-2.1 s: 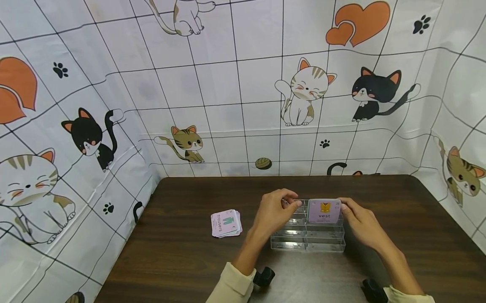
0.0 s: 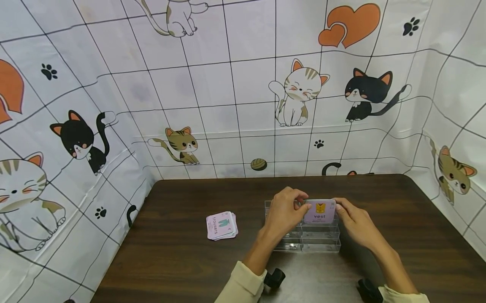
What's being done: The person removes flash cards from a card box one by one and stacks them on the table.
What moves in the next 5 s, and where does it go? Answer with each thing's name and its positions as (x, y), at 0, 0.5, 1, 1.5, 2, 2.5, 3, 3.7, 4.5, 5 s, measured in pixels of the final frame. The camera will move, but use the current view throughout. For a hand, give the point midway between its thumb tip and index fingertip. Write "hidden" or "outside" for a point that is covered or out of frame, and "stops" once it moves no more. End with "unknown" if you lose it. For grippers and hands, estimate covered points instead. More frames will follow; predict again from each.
pink vest flash card: (319, 211) (319, 211) (320, 211) (319, 211) (316, 207) (312, 201) (309, 198) (304, 199) (296, 204) (292, 204)
left hand: (311, 202) (312, 202) (314, 202) (315, 202) (311, 198) (305, 192) (301, 189) (296, 188) (290, 192) (285, 192)

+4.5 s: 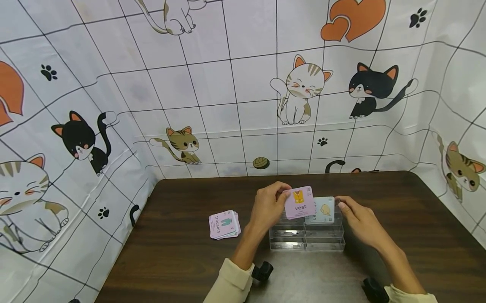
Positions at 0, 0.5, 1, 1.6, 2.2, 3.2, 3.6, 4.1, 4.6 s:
pink vest flash card: (299, 203) (295, 203) (293, 203) (289, 204) (283, 205) (271, 205) (266, 204) (261, 204) (259, 204)
left hand: (293, 190) (288, 191) (285, 191) (281, 191) (275, 192) (264, 191) (259, 192) (255, 193) (253, 193)

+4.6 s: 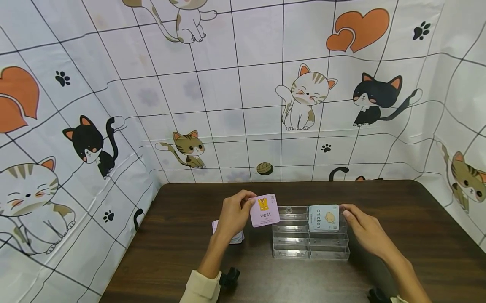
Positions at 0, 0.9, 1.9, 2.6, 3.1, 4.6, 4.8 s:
pink vest flash card: (264, 210) (256, 211) (245, 213) (241, 213) (233, 214) (225, 217) (224, 218)
left hand: (257, 198) (249, 199) (239, 202) (235, 202) (227, 204) (218, 207) (217, 207)

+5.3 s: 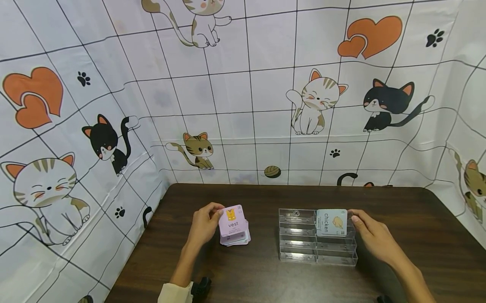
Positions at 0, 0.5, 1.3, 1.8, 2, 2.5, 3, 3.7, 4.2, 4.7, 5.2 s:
pink vest flash card: (232, 221) (233, 222) (234, 226) (234, 227) stops
left hand: (225, 210) (226, 212) (227, 215) (228, 216) (227, 216) (227, 215) (229, 213) (242, 207) (264, 200) (280, 198) (289, 199)

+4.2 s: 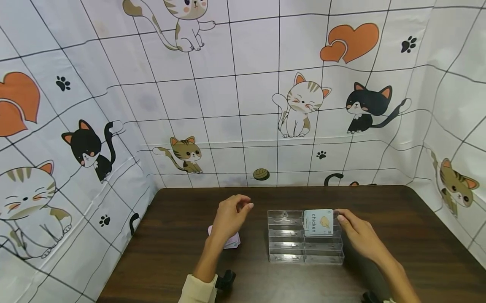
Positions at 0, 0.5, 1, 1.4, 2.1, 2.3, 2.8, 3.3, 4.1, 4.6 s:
left hand: (253, 203) (268, 200) (277, 201) (286, 201) (299, 205) (303, 206) (310, 208) (313, 210) (313, 213) (309, 210)

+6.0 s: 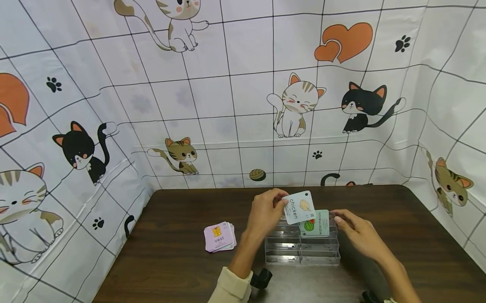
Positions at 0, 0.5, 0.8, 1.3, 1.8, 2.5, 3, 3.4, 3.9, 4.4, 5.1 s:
light blue chicken flash card: (298, 207) (293, 207) (292, 208) (283, 209) (277, 210) (265, 212) (257, 212) (252, 212) (249, 212) (243, 213) (238, 215)
left hand: (289, 198) (284, 197) (282, 197) (275, 198) (268, 199) (257, 201) (249, 202) (244, 201) (242, 201) (236, 202) (230, 204)

